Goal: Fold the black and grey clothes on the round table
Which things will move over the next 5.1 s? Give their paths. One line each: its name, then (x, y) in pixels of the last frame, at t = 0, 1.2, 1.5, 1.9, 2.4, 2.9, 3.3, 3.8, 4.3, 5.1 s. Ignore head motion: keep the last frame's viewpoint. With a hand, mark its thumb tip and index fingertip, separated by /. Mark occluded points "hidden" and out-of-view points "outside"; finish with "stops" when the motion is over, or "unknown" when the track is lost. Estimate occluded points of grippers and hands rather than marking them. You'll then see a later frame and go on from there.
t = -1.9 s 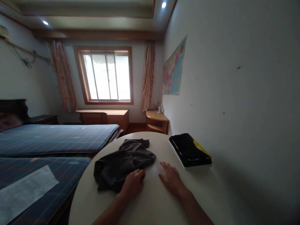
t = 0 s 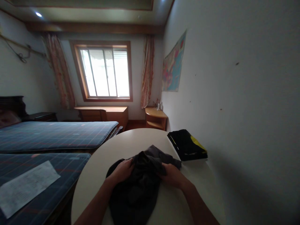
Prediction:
dark grey T-shirt with black lettering: (141, 180) (138, 185) (133, 178) (134, 182) (139, 176) (140, 173) (142, 169) (145, 194) (141, 191) (142, 182)
left hand: (136, 164)/(139, 163) (119, 155)/(120, 151) (121, 150)/(116, 142) (133, 169)/(131, 158) (129, 161)/(129, 151) (140, 217)/(141, 199) (135, 176)/(137, 173) (138, 183)/(141, 172) (137, 176)/(137, 173) (130, 148)/(131, 144)
right hand: (159, 174)/(156, 171) (167, 165)/(166, 167) (170, 146)/(174, 136) (160, 185)/(159, 181) (181, 150)/(180, 148) (174, 195)/(170, 188) (180, 173)/(173, 171) (173, 200)/(166, 191) outside/(171, 217) (158, 152)/(158, 150)

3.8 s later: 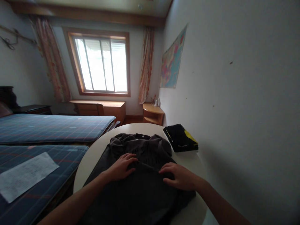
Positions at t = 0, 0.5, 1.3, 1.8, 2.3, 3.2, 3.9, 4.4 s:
dark grey T-shirt with black lettering: (141, 178) (138, 176) (139, 171) (137, 163) (136, 165) (135, 165) (134, 165) (132, 165)
left hand: (135, 170)/(138, 161) (134, 164)/(134, 162) (127, 140)/(128, 137) (118, 126)/(115, 121) (126, 141)/(124, 139) (105, 143)/(107, 140) (119, 146)/(118, 142) (117, 147)/(116, 142)
right hand: (165, 182)/(160, 176) (164, 205)/(163, 196) (154, 144)/(154, 143) (160, 119)/(161, 115) (147, 141)/(146, 141) (149, 143)/(152, 139) (137, 162)/(137, 152) (137, 175)/(133, 164)

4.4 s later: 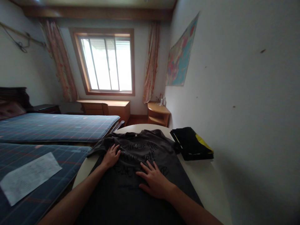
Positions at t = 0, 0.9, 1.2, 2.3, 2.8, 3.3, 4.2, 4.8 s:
dark grey T-shirt with black lettering: (135, 174) (130, 178) (129, 181) (131, 177) (128, 175) (129, 172) stops
left hand: (119, 151)/(119, 146) (118, 151)/(115, 148) (123, 148)/(128, 140) (121, 139)/(121, 135) (116, 138)/(112, 136) (127, 142)/(125, 138) (143, 153)/(139, 145) (143, 153)/(140, 145)
right hand: (140, 188)/(136, 174) outside (161, 152)/(162, 146) (150, 153)/(153, 146) (144, 147)/(147, 142) (149, 142)/(149, 142) (160, 145)/(162, 142) (166, 134)/(165, 129)

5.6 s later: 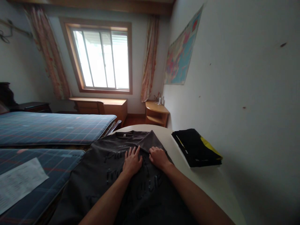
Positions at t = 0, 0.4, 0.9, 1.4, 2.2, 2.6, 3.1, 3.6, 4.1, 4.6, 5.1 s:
dark grey T-shirt with black lettering: (126, 182) (127, 182) (126, 181) (128, 183) (124, 184) (122, 188) (117, 193) (117, 195) (119, 193) (139, 183) (148, 185)
left hand: (141, 157)/(139, 146) (141, 157)/(141, 150) (141, 156)/(142, 149) (148, 163)/(149, 153) (141, 151)/(142, 146) (143, 153)/(143, 148) (132, 151)/(131, 147) (128, 155)/(130, 146) (143, 150)/(144, 151) (158, 146)/(160, 146) (173, 157)/(172, 149)
right hand: (150, 155)/(149, 154) (157, 148)/(156, 143) (156, 152)/(157, 146) (164, 149)/(166, 151) (149, 167)/(143, 156) (167, 181)/(164, 176) outside/(136, 200) (153, 211)/(151, 207) outside (191, 223)/(191, 210) (190, 203)/(192, 199)

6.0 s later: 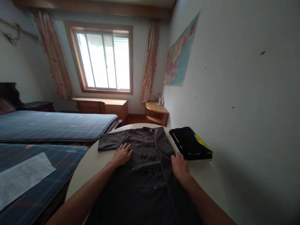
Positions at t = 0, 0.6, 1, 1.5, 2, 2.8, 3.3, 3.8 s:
dark grey T-shirt with black lettering: (143, 175) (141, 173) (141, 171) (142, 171) (141, 170) (142, 171) (150, 172) (147, 171)
left hand: (131, 151)/(130, 145) (116, 142)/(113, 140) (108, 143)/(107, 139) (129, 147)/(136, 143) (120, 149)/(122, 145) (123, 142)/(126, 139) (146, 154)/(150, 151) (140, 158)/(144, 158)
right hand: (175, 160)/(171, 158) (148, 157)/(150, 150) (148, 159)/(150, 151) (148, 158)/(150, 151) (148, 159)/(150, 151) (146, 162)/(149, 152) (147, 161)/(149, 152) (148, 154)/(147, 148)

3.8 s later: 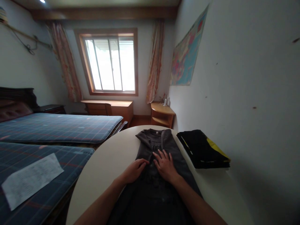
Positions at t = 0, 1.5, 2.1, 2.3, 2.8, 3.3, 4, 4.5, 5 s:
dark grey T-shirt with black lettering: (154, 179) (157, 163) (157, 162) (158, 163) (159, 165) (160, 165) (163, 173) (163, 188) (165, 195)
left hand: (146, 164)/(150, 164) (146, 177)/(154, 172) (146, 176)/(153, 172) (147, 176)/(152, 167) (145, 173)/(149, 170) (151, 176)/(157, 169) (156, 191)/(157, 184) (142, 175)/(148, 173) (143, 176)/(148, 172)
right hand: (154, 160)/(153, 152) (149, 133)/(148, 129) (149, 132)/(149, 128) (151, 134)/(154, 130) (151, 141)/(151, 135) (154, 136)/(153, 131) (160, 156)/(158, 153) (160, 204)/(151, 197) outside

